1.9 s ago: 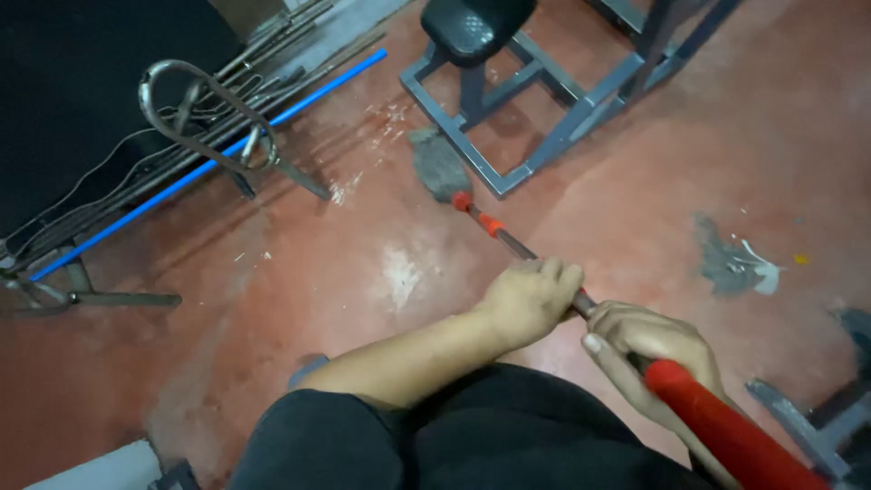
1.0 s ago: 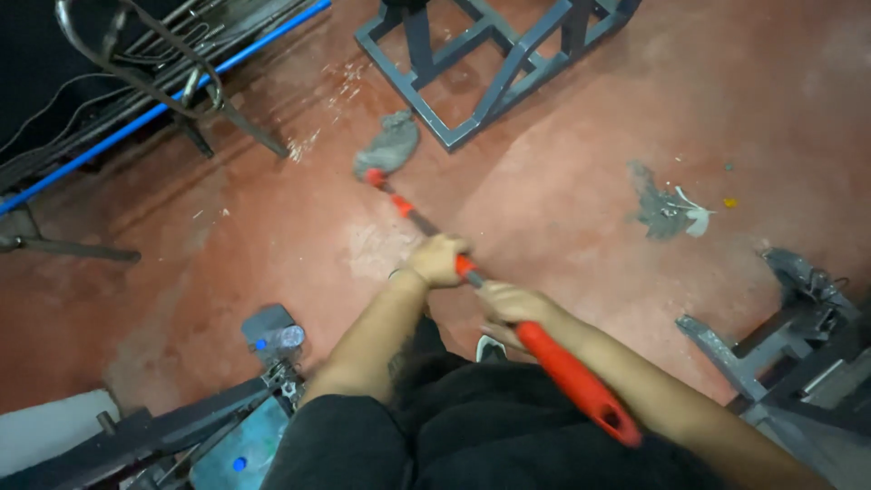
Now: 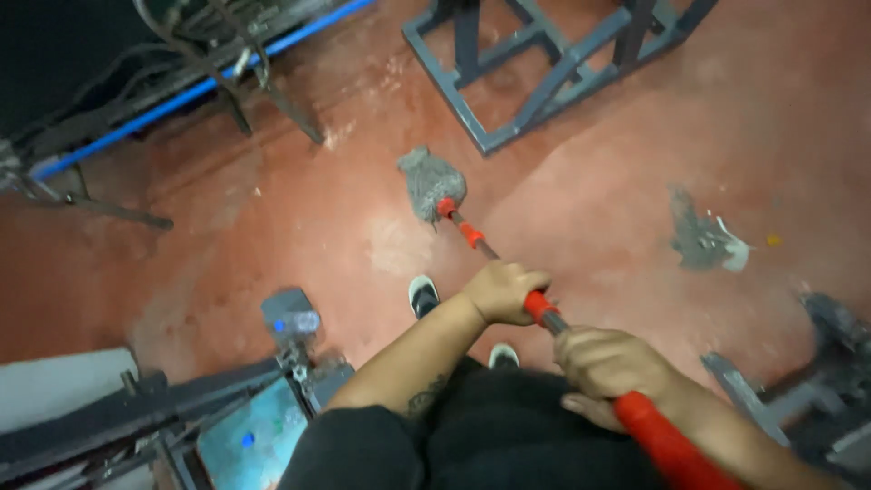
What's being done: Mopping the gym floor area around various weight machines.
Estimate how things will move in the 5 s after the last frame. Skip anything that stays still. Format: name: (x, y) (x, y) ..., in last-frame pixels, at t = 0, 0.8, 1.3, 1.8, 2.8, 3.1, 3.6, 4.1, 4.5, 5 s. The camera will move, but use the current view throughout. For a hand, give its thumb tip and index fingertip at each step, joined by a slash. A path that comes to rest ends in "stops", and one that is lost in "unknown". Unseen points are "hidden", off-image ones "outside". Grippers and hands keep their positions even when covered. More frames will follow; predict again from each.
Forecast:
string mop with red handle: (493, 256) (412, 214) (439, 284) (410, 252) (401, 268) (376, 241) (357, 205) (448, 286) (502, 372) (444, 320)
left hand: (551, 306)/(537, 295) (449, 246)/(441, 240) (513, 314)/(508, 293) (467, 299)/(468, 279) (478, 313)/(475, 295) (442, 291)/(441, 275) (396, 239)/(393, 218) (512, 317)/(501, 303) (575, 402)/(578, 384) (483, 345)/(488, 331)
right hand: (559, 398)/(598, 397) (436, 314)/(456, 303) (523, 396)/(563, 400) (461, 355)/(493, 362) (483, 369)/(506, 372) (451, 341)/(464, 345) (396, 270)/(391, 260) (546, 382)/(530, 356) outside (492, 477)/(516, 464)

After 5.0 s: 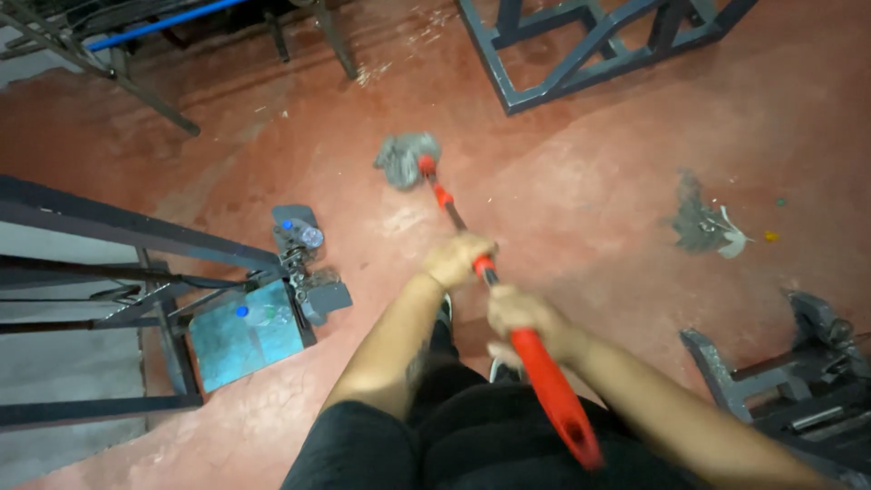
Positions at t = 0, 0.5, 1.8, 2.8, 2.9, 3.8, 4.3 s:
string mop with red handle: (459, 225) (431, 191) (426, 199) (458, 231) (462, 231) (410, 149) (387, 149)
left hand: (484, 267)/(492, 253) (469, 241)/(466, 226) (491, 258)/(480, 248) (526, 278)/(501, 285) (532, 287)/(509, 282) (443, 199)/(437, 184) (443, 198)/(432, 190)
right hand: (490, 347)/(513, 336) (453, 286)/(465, 271) (462, 333)/(479, 309) (505, 375)/(537, 371) (509, 402)/(532, 375) (434, 262)/(439, 238) (428, 271)/(426, 242)

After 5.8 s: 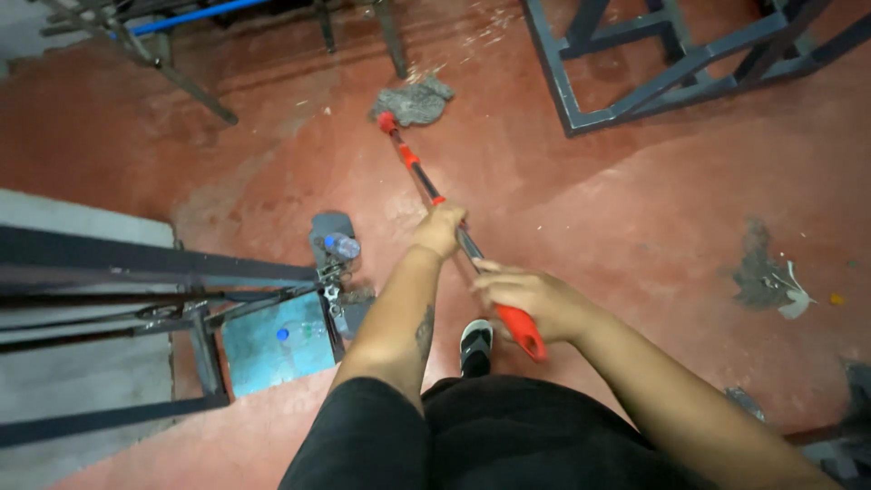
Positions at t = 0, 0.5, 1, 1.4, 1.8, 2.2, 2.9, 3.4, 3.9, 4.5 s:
string mop with red handle: (430, 188) (435, 241) (579, 375) (505, 309) (416, 221) (399, 206) (641, 382) (557, 273) (466, 181) (544, 312)
left hand: (459, 232)/(463, 227) (473, 267)/(475, 261) (614, 359)/(613, 354) (538, 327)/(548, 318) (452, 248)/(443, 232) (445, 258)/(422, 225) (651, 394)/(663, 377) (574, 307)/(580, 297) (481, 234)/(483, 200) (575, 344)/(573, 315)
right hand: (497, 333)/(495, 311) (546, 413)/(541, 387) outside outside (492, 356)/(489, 342) (470, 343)/(454, 324) outside (678, 444)/(669, 420) (525, 311)/(509, 282) outside/(693, 478)

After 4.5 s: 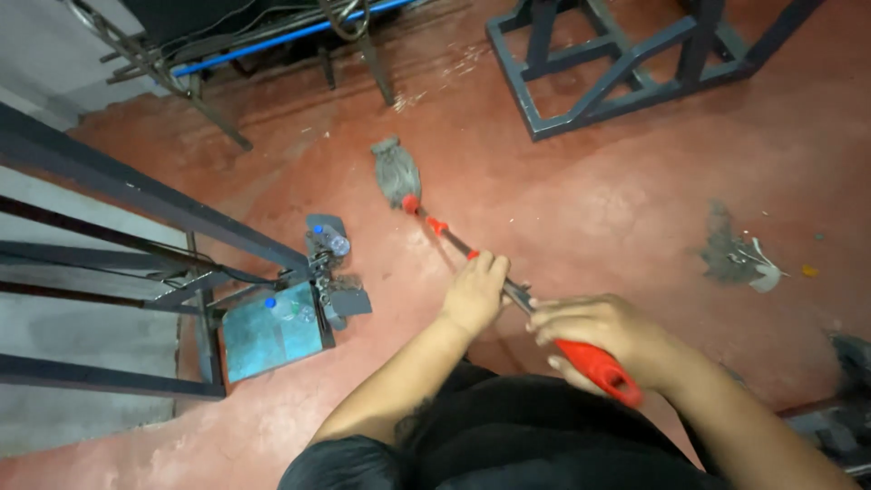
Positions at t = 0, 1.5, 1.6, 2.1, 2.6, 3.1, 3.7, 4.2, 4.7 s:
string mop with red handle: (460, 245) (472, 266) (449, 260) (366, 234) (385, 252) (477, 328) (486, 329) (499, 350) (474, 300)
left hand: (508, 296)/(503, 269) (536, 280)/(523, 277) (518, 277)/(505, 274) (420, 262)/(411, 254) (453, 274)/(443, 263) (547, 338)/(533, 323) (505, 341)/(501, 329) (542, 365)/(531, 353) (492, 329)/(485, 305)
right hand: (558, 364)/(547, 340) (558, 365)/(564, 348) (523, 345)/(542, 335) (404, 300)/(404, 286) (437, 347)/(445, 325) outside/(620, 489) (587, 479)/(609, 471) outside (471, 419)/(483, 428)

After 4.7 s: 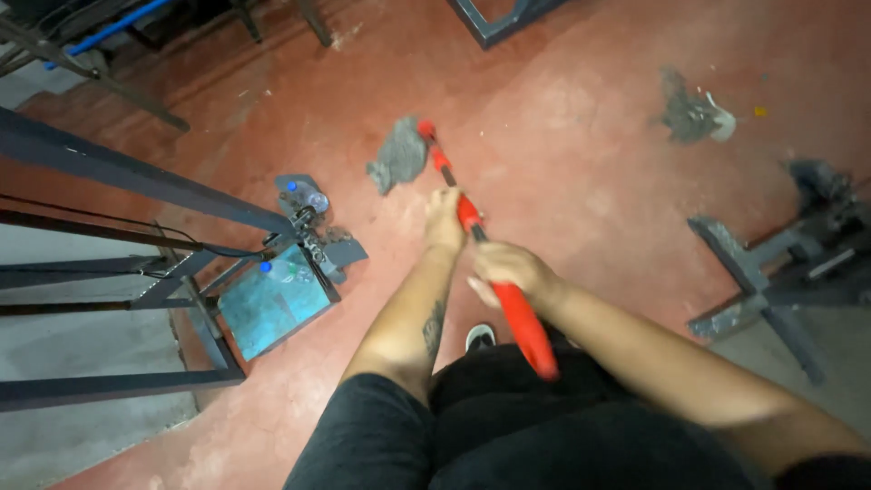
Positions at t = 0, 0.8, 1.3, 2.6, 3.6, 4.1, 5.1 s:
string mop with red handle: (450, 181) (637, 294) (587, 210) (593, 180) (604, 93) (655, 231) (750, 386)
left hand: (476, 214)/(463, 192) (659, 324)/(642, 319) (595, 254)/(586, 251) (588, 244)/(581, 236) (586, 161)/(601, 145) (661, 313)/(654, 297) (716, 400)/(729, 396)
right hand: (474, 278)/(486, 280) (687, 450)/(728, 463) (600, 324)/(637, 342) (563, 292)/(590, 302) (605, 162)/(618, 167) (766, 371)/(783, 396) outside

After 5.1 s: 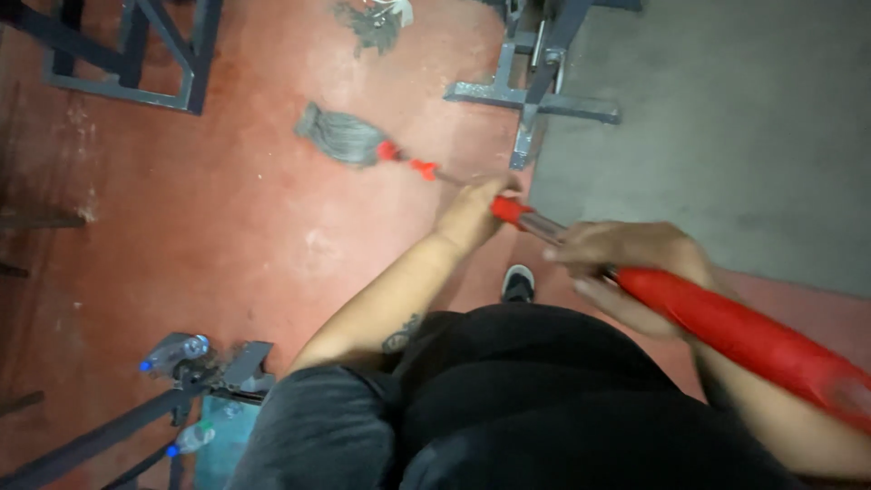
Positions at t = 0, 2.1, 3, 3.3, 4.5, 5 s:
string mop with red handle: (460, 184) (469, 293) (223, 340) (221, 351) (419, 298) (417, 289)
left hand: (512, 200)/(516, 189) (543, 322)/(540, 318) (298, 303)/(296, 299) (297, 313)/(267, 311) (455, 275)/(447, 274) (468, 261)/(441, 255)

